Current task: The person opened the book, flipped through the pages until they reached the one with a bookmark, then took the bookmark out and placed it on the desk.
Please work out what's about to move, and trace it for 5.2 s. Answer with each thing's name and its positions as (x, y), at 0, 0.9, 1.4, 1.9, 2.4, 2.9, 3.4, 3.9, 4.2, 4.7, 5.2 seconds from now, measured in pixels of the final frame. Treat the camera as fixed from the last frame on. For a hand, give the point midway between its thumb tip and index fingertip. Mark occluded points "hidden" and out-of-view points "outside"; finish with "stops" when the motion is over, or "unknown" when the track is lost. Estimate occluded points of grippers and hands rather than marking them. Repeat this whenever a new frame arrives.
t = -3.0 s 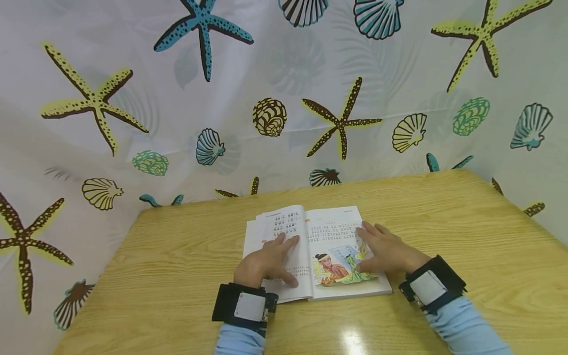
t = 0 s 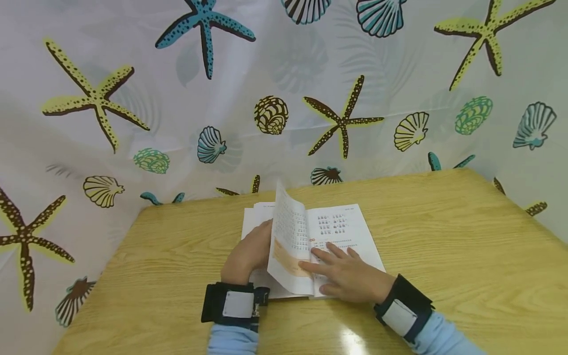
left hand: (289, 227) (300, 245) (302, 255) (302, 254) unknown
right hand: (310, 271) (310, 269) (314, 268) (339, 262) (348, 259) (348, 259) (357, 247) unknown

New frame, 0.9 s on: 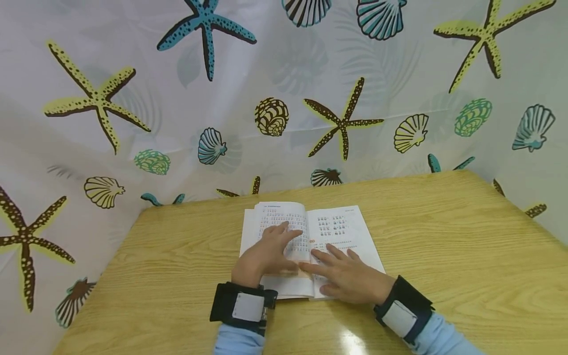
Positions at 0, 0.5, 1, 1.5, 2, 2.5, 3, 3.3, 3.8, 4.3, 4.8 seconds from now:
right hand: (310, 270) (314, 269) (339, 263) (348, 260) (348, 260) (357, 248) unknown

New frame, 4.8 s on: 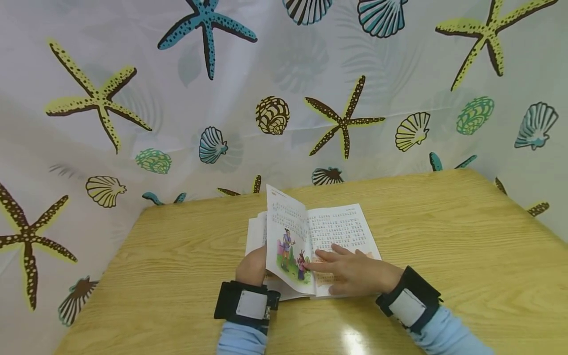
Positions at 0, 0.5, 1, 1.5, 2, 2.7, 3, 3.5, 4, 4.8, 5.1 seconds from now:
right hand: (315, 273) (315, 271) (315, 269) (315, 270) (333, 266) (360, 261) (361, 256) (369, 248) (366, 248) (355, 230) (338, 233)

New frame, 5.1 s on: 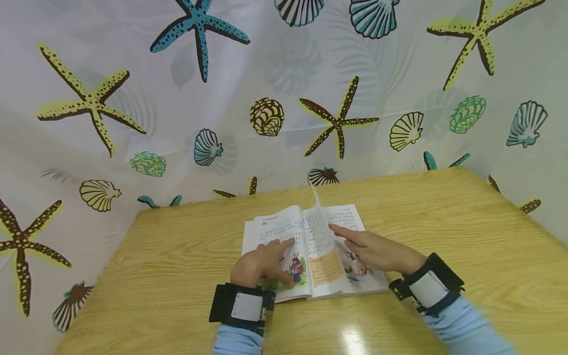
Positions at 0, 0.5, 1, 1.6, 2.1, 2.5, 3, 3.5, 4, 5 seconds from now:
right hand: (334, 233) (313, 270) (314, 272) (315, 273) (320, 265) (339, 259) (351, 252) (360, 243) (361, 241) (319, 232)

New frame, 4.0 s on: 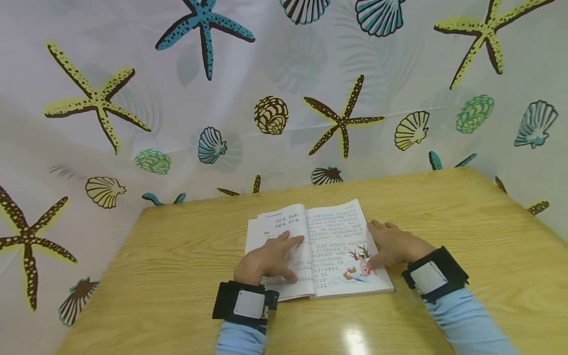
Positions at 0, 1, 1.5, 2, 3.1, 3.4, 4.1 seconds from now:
right hand: (365, 241) (323, 231) (309, 277) (308, 278) (308, 279) (314, 274) (353, 256)

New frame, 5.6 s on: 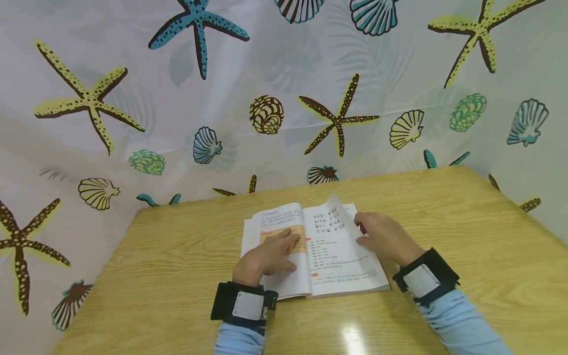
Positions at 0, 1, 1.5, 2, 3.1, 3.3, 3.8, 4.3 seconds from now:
right hand: (355, 233) (351, 231) (307, 268) (309, 269) (325, 257) (342, 251) (353, 247) (362, 243)

